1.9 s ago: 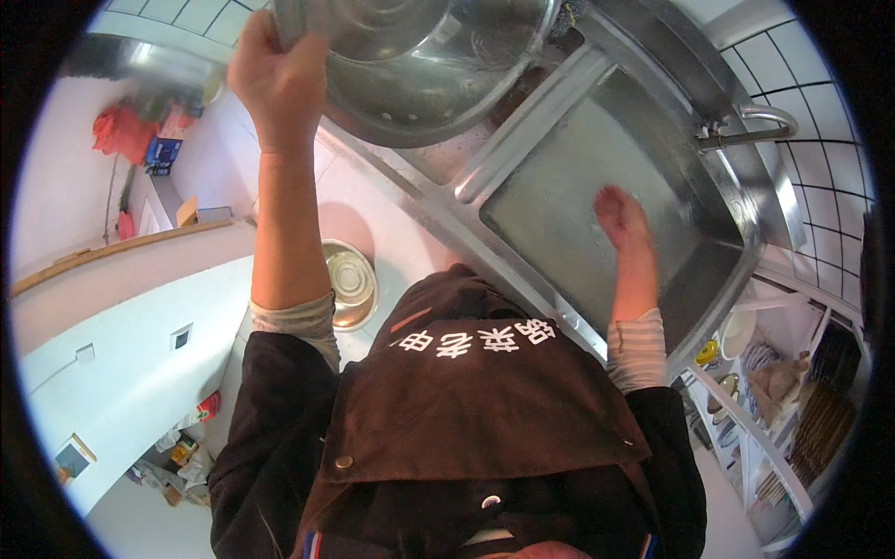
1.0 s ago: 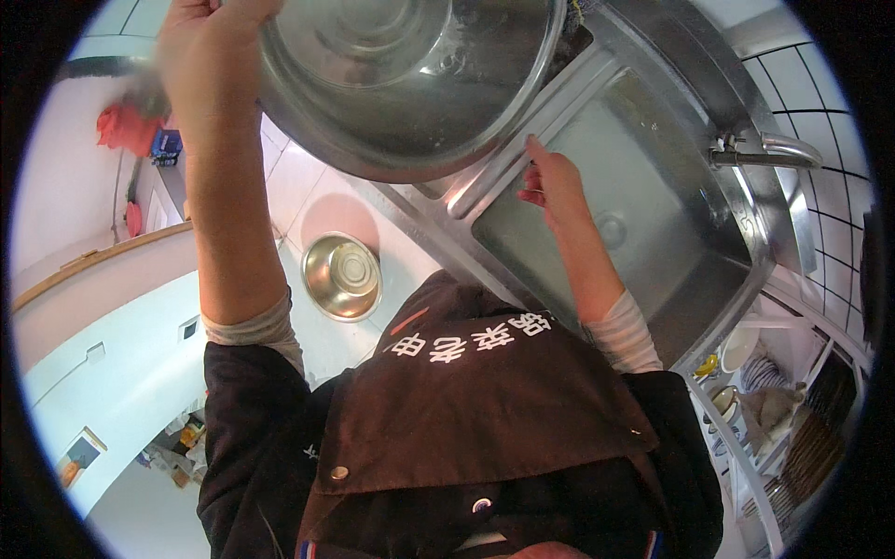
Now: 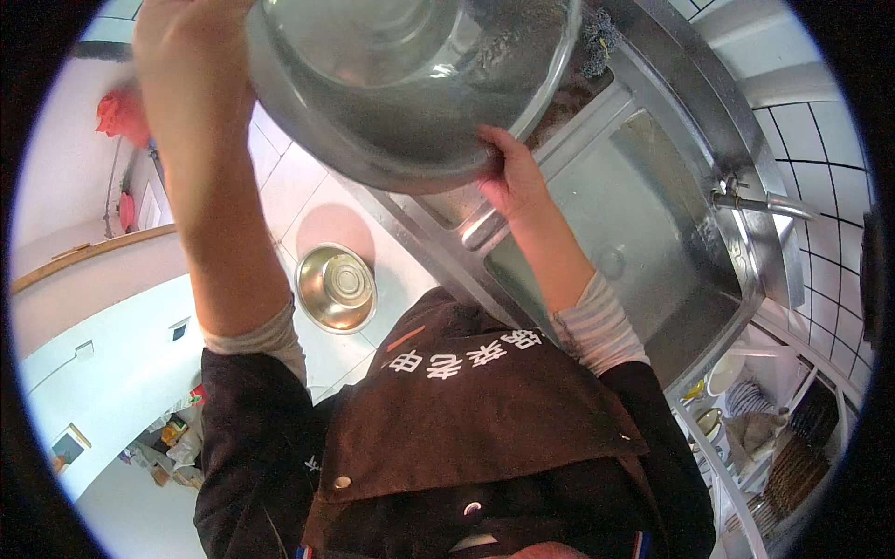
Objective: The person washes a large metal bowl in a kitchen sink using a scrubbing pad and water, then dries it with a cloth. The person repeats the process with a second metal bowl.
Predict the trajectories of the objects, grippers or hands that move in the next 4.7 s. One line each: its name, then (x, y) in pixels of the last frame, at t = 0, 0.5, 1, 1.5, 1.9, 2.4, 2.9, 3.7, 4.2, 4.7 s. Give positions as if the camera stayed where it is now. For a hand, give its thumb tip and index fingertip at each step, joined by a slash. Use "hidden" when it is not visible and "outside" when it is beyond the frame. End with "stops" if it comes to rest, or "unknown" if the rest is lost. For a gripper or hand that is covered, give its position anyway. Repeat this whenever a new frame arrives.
large stainless steel bowl: (413, 73) (375, 93) (417, 111) (425, 117) (441, 101) (383, 99) (385, 92) (409, 109) (395, 118) (367, 133)
left hand: outside (300, 122)/(287, 99) (358, 30)/(337, 30) (350, 28)/(339, 21) (366, 8)/outside outside (324, 109)/(314, 105) (337, 51)/(337, 27) outside outside
right hand: (483, 126)/(476, 118) (404, 198)/(392, 202) (619, 261)/(613, 261) (650, 226)/(652, 222) (578, 133)/(548, 127) (425, 154)/(415, 153) (416, 214)/(412, 227) (597, 160)/(605, 155) (618, 147)/(599, 139) (589, 224)/(583, 227)

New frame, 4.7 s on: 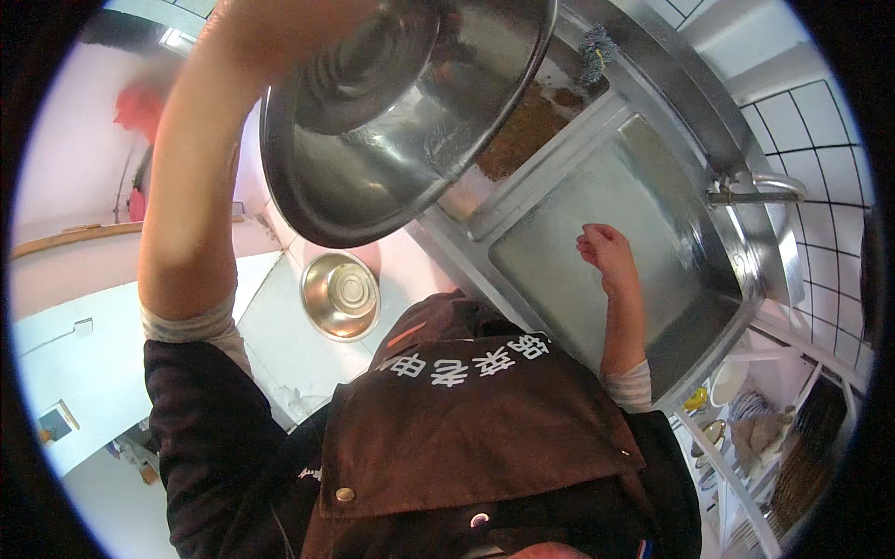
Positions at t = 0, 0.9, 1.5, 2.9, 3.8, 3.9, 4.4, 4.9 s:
large stainless steel bowl: (394, 101) (440, 274) (567, 329) (598, 270) (608, 278) stops
left hand: outside (517, 172)/(493, 180) (626, 342)/(631, 347) (557, 301)/(533, 272) (538, 282)/(517, 264) (540, 284)/(519, 266) (548, 283)/(531, 266) (549, 283)/(530, 270)
right hand: (589, 224)/(584, 228) (550, 271)/(551, 264) (568, 337)/(574, 308) (590, 354)/(581, 335) (538, 309)/(532, 280) (545, 268)/(544, 237) (565, 337)/(561, 313) (577, 244)/(578, 229)

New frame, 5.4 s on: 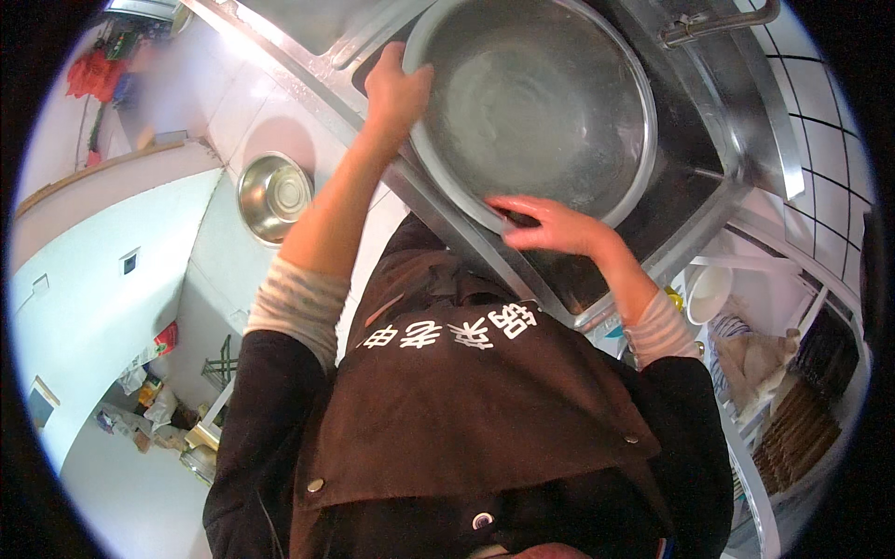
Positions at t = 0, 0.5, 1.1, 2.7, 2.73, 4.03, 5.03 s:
large stainless steel bowl: (530, 115) (547, 135) (584, 132) (599, 154) (598, 155) (573, 174) (607, 131)
left hand: (425, 65)/(403, 46) (453, 102)/(443, 49) (494, 79)/(503, 85) (560, 70)/(577, 90) (559, 81)/(577, 102) (608, 142)/(611, 107) (577, 39)/(532, 52)
right hand: (511, 236)/(492, 207) (529, 242)/(524, 226) (623, 165)/(617, 163) (576, 238)/(586, 236) (576, 238)/(588, 234) (623, 226)/(642, 217) (755, 363)/(763, 375)

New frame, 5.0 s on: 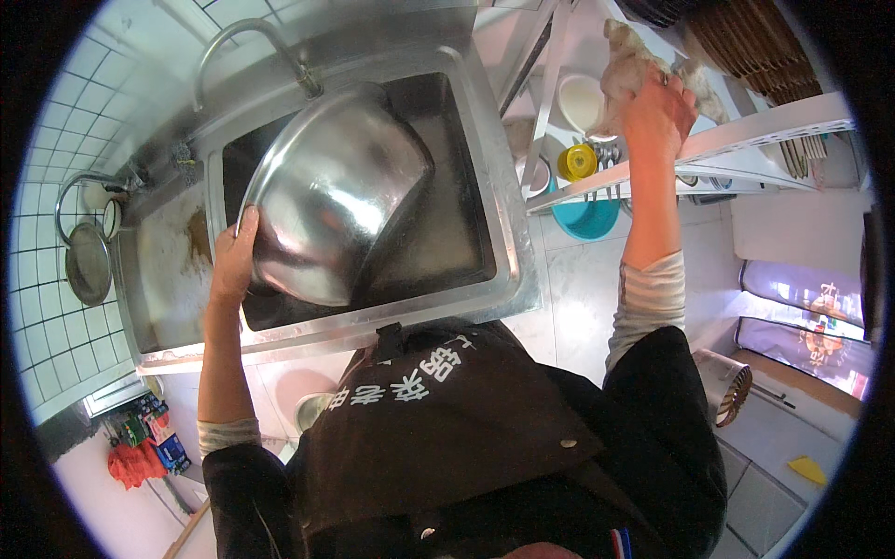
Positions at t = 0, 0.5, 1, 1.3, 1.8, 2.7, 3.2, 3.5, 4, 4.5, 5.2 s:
large stainless steel bowl: (336, 196) (354, 197) (345, 208) (327, 213) (312, 201) (274, 205) (257, 253) (242, 247) (231, 259) (243, 259) (238, 298)
small beige-gray cloth: (703, 92) (697, 90) (760, 187) (344, 160) (405, 95) (318, 43) (194, 196) (252, 112) (235, 149) (329, 112) (205, 118)
left hand: (253, 207)/(265, 228) (267, 228)/(278, 242) (276, 238)/(286, 240) (267, 227)/(278, 233) (232, 249)/(252, 257) (176, 306)/(191, 299) (164, 289)/(176, 295) (153, 328)/(165, 335) (141, 325)/(157, 308) (175, 375)/(190, 362) (223, 437)/(232, 437)
right hand: (627, 87)/(646, 78) (740, 102)/(734, 93) (771, 195)/(772, 173) (378, 224)/(382, 204) (413, 120)/(407, 114) (303, 59)/(309, 45) (197, 203)/(184, 173) (250, 149)/(243, 116) (264, 235)/(251, 190) (322, 144)/(314, 135) (195, 152)/(206, 108)

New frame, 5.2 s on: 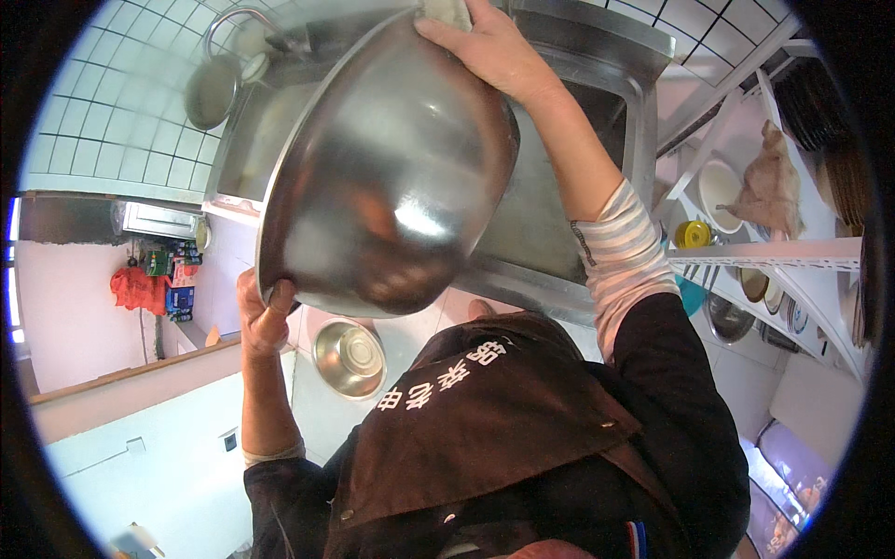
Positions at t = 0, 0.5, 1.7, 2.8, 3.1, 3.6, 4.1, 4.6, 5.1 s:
large stainless steel bowl: (387, 168) (387, 153) (313, 167) (282, 194) (274, 203) (276, 214) (281, 227) (302, 228) (307, 238)
small beige-gray cloth: (445, 14) (309, 165) (400, 43) (378, 82) (474, 150) (453, 167) (525, 178) (538, 185) (540, 194)
left hand: (285, 277)/(290, 285) (263, 201)/(280, 193) (221, 275)/(235, 252) (190, 282)/(210, 267) (190, 298)/(202, 285) (195, 308)/(202, 293) (203, 311)/(214, 289) (234, 323)/(243, 300) (246, 329)/(256, 311)
right hand: (439, 27)/(456, 6) (336, 179)/(334, 131) (408, 72)/(402, 57) (373, 133)/(368, 116) (372, 143)/(363, 133) (462, 186)/(460, 167) (525, 162)/(518, 167) (534, 186)/(528, 174) (537, 186)/(536, 181)

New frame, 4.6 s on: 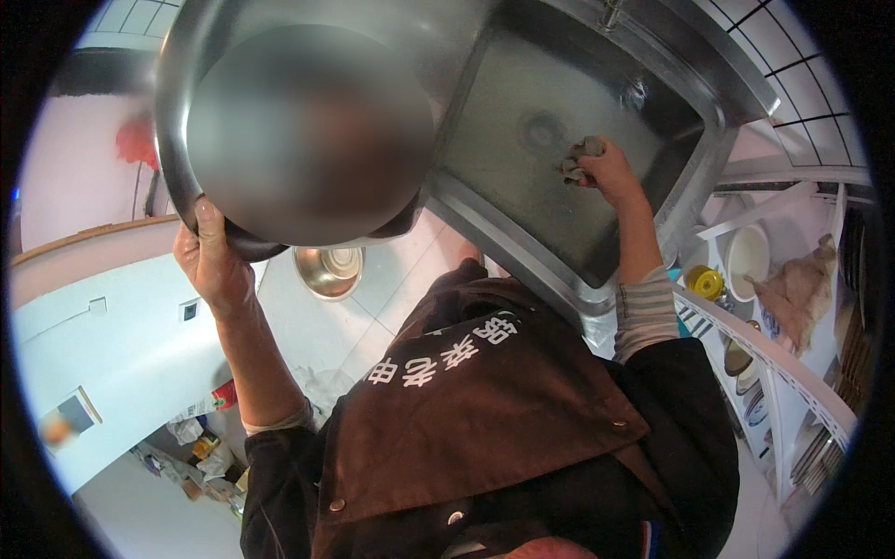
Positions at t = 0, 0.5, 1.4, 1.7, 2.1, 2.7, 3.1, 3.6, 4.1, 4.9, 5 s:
large stainless steel bowl: (310, 119) (312, 131) (283, 116) (272, 117) (264, 102) (301, 93) (307, 114) (284, 126) (275, 127) (248, 129) (246, 121)
small beige-gray cloth: (582, 161) (580, 171) (576, 152) (558, 164) outside (275, 3) (460, 14) (421, 125) (175, 41) (390, 200) (402, 209)
left hand: (202, 210)/(222, 184) (213, 221)/(232, 200) (188, 211)/(204, 187) (176, 204)/(191, 176) (173, 197)/(189, 171) (187, 193)/(211, 170) (200, 195)/(224, 184) (215, 200)/(234, 181) (218, 229)/(239, 211) (214, 238)/(236, 221) (222, 234)/(241, 223)
right hand: (578, 160)/(577, 146) (581, 162)/(583, 157) (559, 150)/(571, 161) (543, 169)/(552, 152) outside (302, 39)/outside (452, 23)/(460, 16) (384, 190)/(392, 131) (201, 20)/(214, 18) (413, 124)/(384, 130) (400, 166)/(371, 173)

